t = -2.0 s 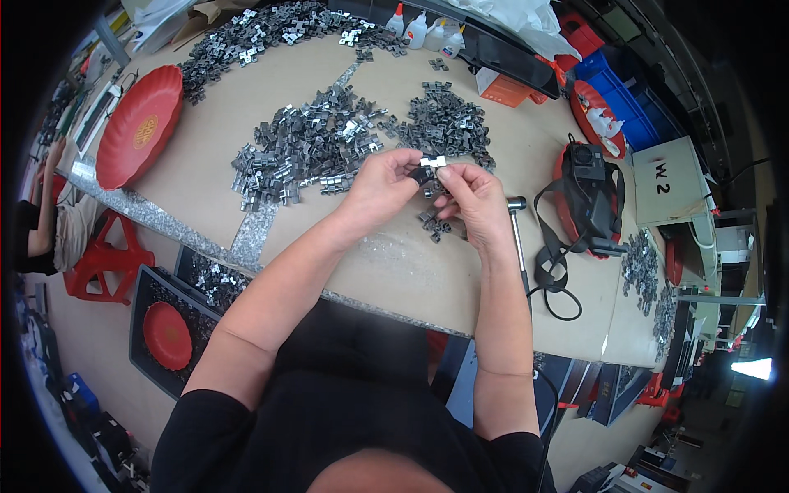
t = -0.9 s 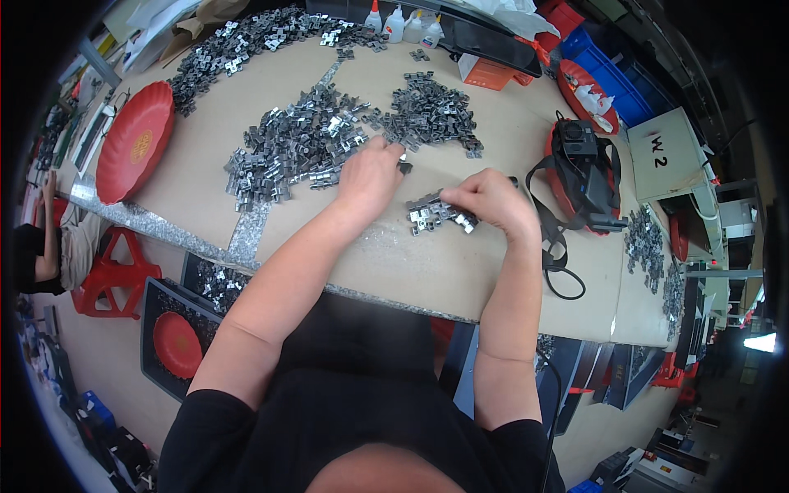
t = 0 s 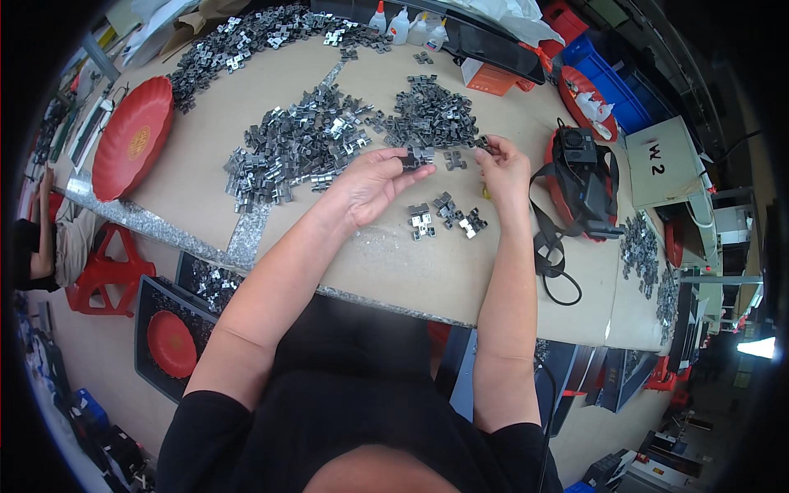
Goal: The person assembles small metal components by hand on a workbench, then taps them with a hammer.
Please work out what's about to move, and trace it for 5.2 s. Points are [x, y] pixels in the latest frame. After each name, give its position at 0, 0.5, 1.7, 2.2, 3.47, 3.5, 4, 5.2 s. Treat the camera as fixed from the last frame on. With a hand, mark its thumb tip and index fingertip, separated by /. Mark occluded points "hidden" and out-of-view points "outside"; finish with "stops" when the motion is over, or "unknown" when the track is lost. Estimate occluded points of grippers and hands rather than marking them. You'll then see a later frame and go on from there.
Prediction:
curved metal hinge half: [417, 158] [414, 159] [414, 156] [424, 176] hidden hidden hidden hidden
flat notched metal plate: [485, 144] [453, 149] [428, 161] [433, 166] hidden hidden hidden hidden
flat notched metal plate: hidden hidden hidden hidden [457, 158] [458, 155] [390, 185] [385, 190]
left hand: [404, 161]/[414, 156] [406, 162]/[415, 157] [410, 165]/[419, 157] [410, 183]/[425, 172] [358, 205]/[368, 177] [360, 201]/[370, 174] [370, 185]/[377, 172] [376, 198]/[380, 171]
right hand: [480, 155]/[489, 141] [455, 155]/[461, 150] [436, 166]/[431, 160] [439, 174]/[438, 170] [449, 164]/[461, 154] [449, 164]/[459, 154] [400, 183]/[397, 167] [391, 190]/[388, 189]

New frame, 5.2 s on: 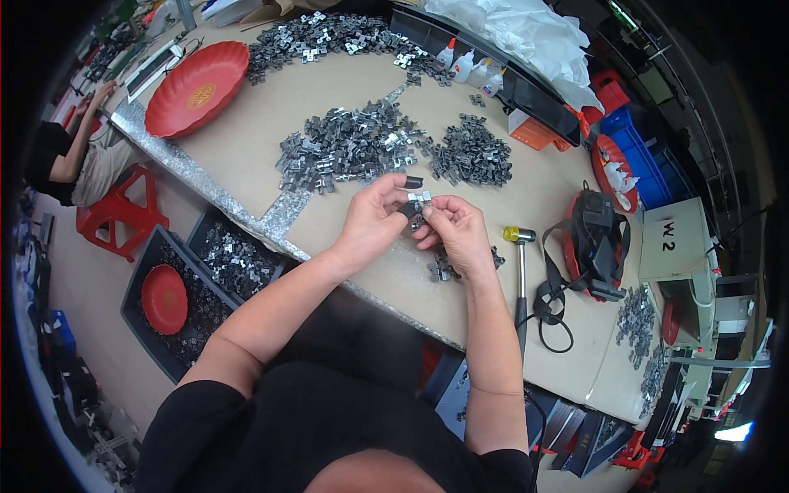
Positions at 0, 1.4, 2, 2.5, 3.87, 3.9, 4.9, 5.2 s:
curved metal hinge half: hidden [390, 182] [410, 193] [429, 192] [426, 196] [425, 196] [452, 218] [452, 218]
flat notched metal plate: hidden hidden [464, 179] [454, 190] [436, 197] [435, 196] [459, 224] [459, 224]
left hand: [411, 212]/[421, 189] [376, 204]/[386, 193] [407, 190]/[417, 192] [422, 193]/[432, 191] [426, 200]/[436, 192] [427, 201]/[436, 193] [367, 184]/[377, 170] [370, 177]/[374, 166]
right hand: [425, 209]/[423, 208] [455, 195]/[463, 194] [461, 189]/[468, 180] [456, 195]/[457, 177] [440, 200]/[440, 194] [440, 201]/[441, 195] [469, 201]/[476, 204] [468, 172]/[476, 169]

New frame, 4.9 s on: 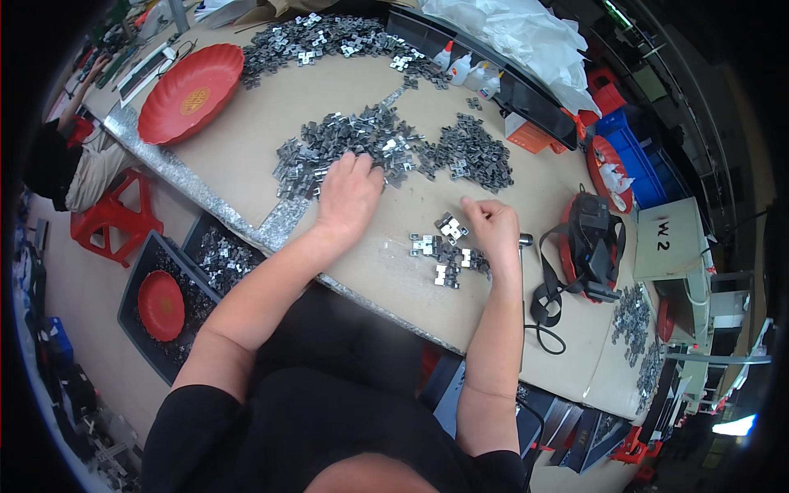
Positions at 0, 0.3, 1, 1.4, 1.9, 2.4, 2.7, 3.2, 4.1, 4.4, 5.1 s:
curved metal hinge half: hidden [376, 178] [412, 184] [412, 184] [412, 183] [413, 193] [413, 193] [420, 207] [459, 215] hidden hidden
flat notched metal plate: hidden [459, 167] [439, 195] [430, 204] [423, 202] [424, 206] [424, 203] [433, 204] [460, 206] hidden hidden
left hand: [367, 190]/[377, 175] [371, 184]/[374, 172] [406, 194]/[418, 186] [412, 194]/[419, 182] [416, 190]/[419, 183] [419, 201]/[425, 192] [418, 199]/[423, 190] [417, 193]/[422, 182] [408, 175]/[415, 160] [387, 172]/[400, 154] [405, 151]/[417, 143]
right hand: [469, 206]/[475, 208] [468, 177]/[476, 174] [444, 200]/[442, 187] [438, 209]/[441, 198] [431, 205]/[435, 195] [432, 208]/[428, 202] [430, 209]/[426, 201] [437, 211]/[436, 203] [468, 209]/[469, 204] [473, 206]/[478, 206] [463, 185]/[463, 164]

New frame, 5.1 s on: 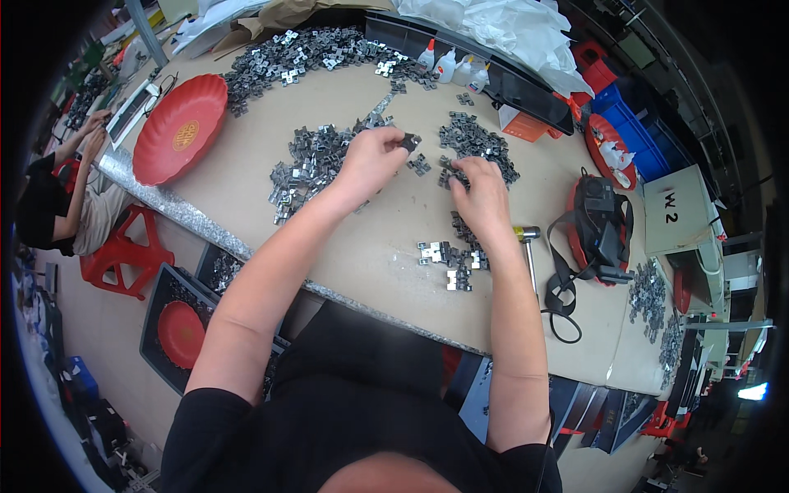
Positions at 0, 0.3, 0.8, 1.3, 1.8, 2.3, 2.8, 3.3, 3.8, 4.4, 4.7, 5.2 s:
curved metal hinge half: [408, 143] [409, 168] [428, 186] [427, 192] [424, 192] [423, 195] [433, 209] [449, 212] hidden hidden hidden hidden
flat notched metal plate: [454, 174] [456, 176] [461, 181] [460, 190] [440, 192] [435, 199] [441, 199] [451, 202] hidden hidden hidden hidden
curved metal hinge half: hidden hidden hidden hidden hidden hidden hidden hidden [405, 166] [432, 183] [428, 182] [425, 186]
flat notched metal plate: hidden hidden hidden hidden hidden hidden hidden hidden hidden [478, 201] [464, 197] [438, 198]
left hand: [399, 159]/[410, 149] [402, 171]/[406, 165] [428, 194]/[433, 182] [423, 193]/[428, 187] [420, 193]/[428, 187] [419, 195]/[427, 189] [429, 219]/[436, 213] [417, 199]/[419, 191] [402, 180]/[403, 163] [420, 197]/[431, 184] [418, 187]/[429, 183] [424, 192]/[434, 190]
right hand: [462, 184]/[459, 164] [422, 176]/[431, 170] [452, 189]/[461, 175] [456, 193]/[461, 182] [446, 199]/[449, 190] [443, 206]/[442, 192] [448, 206]/[445, 200] [458, 201]/[458, 200] [468, 219]/[470, 218] [472, 209]/[487, 197] [465, 196]/[471, 189] [444, 201]/[448, 191]

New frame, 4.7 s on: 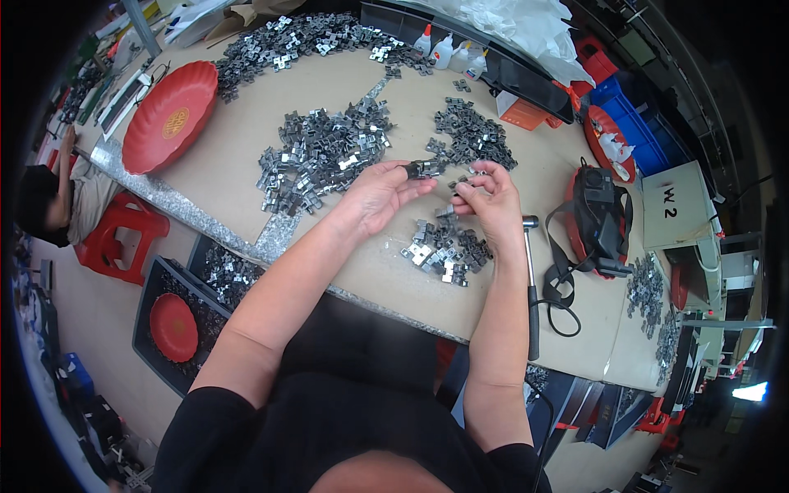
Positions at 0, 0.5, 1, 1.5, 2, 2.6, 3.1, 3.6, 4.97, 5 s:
curved metal hinge half: [424, 169] [421, 173] [420, 173] [429, 181] [436, 193] [459, 215] [464, 216] [469, 217] hidden hidden
flat notched metal plate: [461, 185] [434, 185] [435, 185] [443, 183] [443, 182] [455, 207] [462, 209] [469, 211] hidden hidden
curved metal hinge half: hidden hidden hidden hidden hidden [421, 178] [409, 156] [409, 149] [430, 177] [430, 176]
flat notched metal plate: hidden hidden hidden hidden hidden hidden hidden [482, 160] [446, 182] [446, 181]
left hand: [413, 174]/[424, 169] [420, 179]/[430, 176] [417, 177]/[428, 177] [431, 186]/[440, 182] [428, 203]/[438, 187] [407, 179]/[424, 157] [408, 172]/[417, 154] [409, 158]/[417, 146] [429, 182]/[441, 176] [428, 182]/[439, 176]
right hand: [462, 184]/[468, 176] [441, 189]/[444, 178] [442, 190]/[442, 176] [449, 187]/[447, 182] [450, 190]/[448, 186] [464, 212]/[471, 206] [444, 159]/[457, 169] [477, 160]/[480, 156] [455, 183]/[454, 181] [454, 184]/[453, 182]

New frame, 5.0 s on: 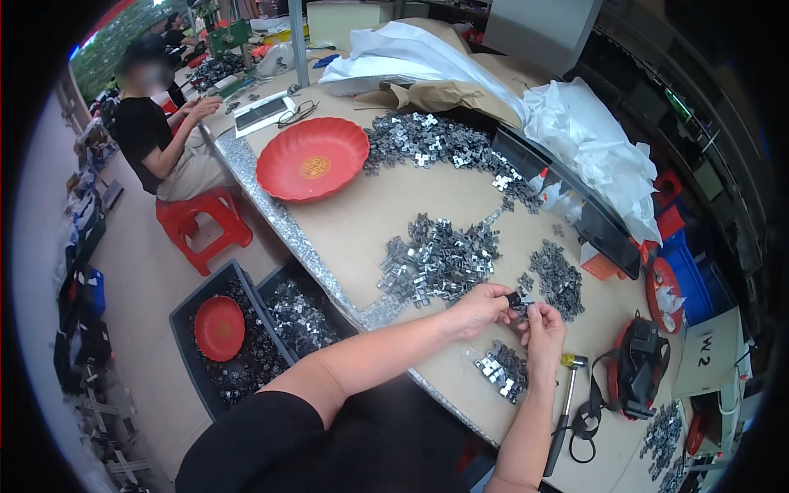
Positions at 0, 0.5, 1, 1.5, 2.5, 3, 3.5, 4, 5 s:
curved metal hinge half: [517, 299] [512, 284] [513, 295] [513, 295] [525, 319] [516, 337] [516, 337] hidden hidden
flat notched metal plate: [528, 307] [516, 301] [521, 300] [522, 300] [527, 312] [520, 333] [520, 333] hidden hidden
curved metal hinge half: hidden hidden hidden hidden [509, 292] [514, 290] [514, 298] [525, 295] [521, 299]
left hand: [512, 304]/[522, 301] [505, 287]/[515, 284] [509, 302]/[521, 295] [509, 300]/[519, 297] [497, 298]/[510, 289] [505, 298]/[508, 285] [508, 302]/[508, 290] [520, 293]/[529, 296] [515, 293]/[521, 299]
right hand: [532, 311]/[531, 309] [523, 303]/[526, 297] [526, 307]/[525, 300] [526, 305]/[523, 303] [530, 316]/[529, 316] [541, 309]/[551, 306] [551, 313]/[554, 306] [554, 316]/[562, 308] [569, 322]/[577, 316]

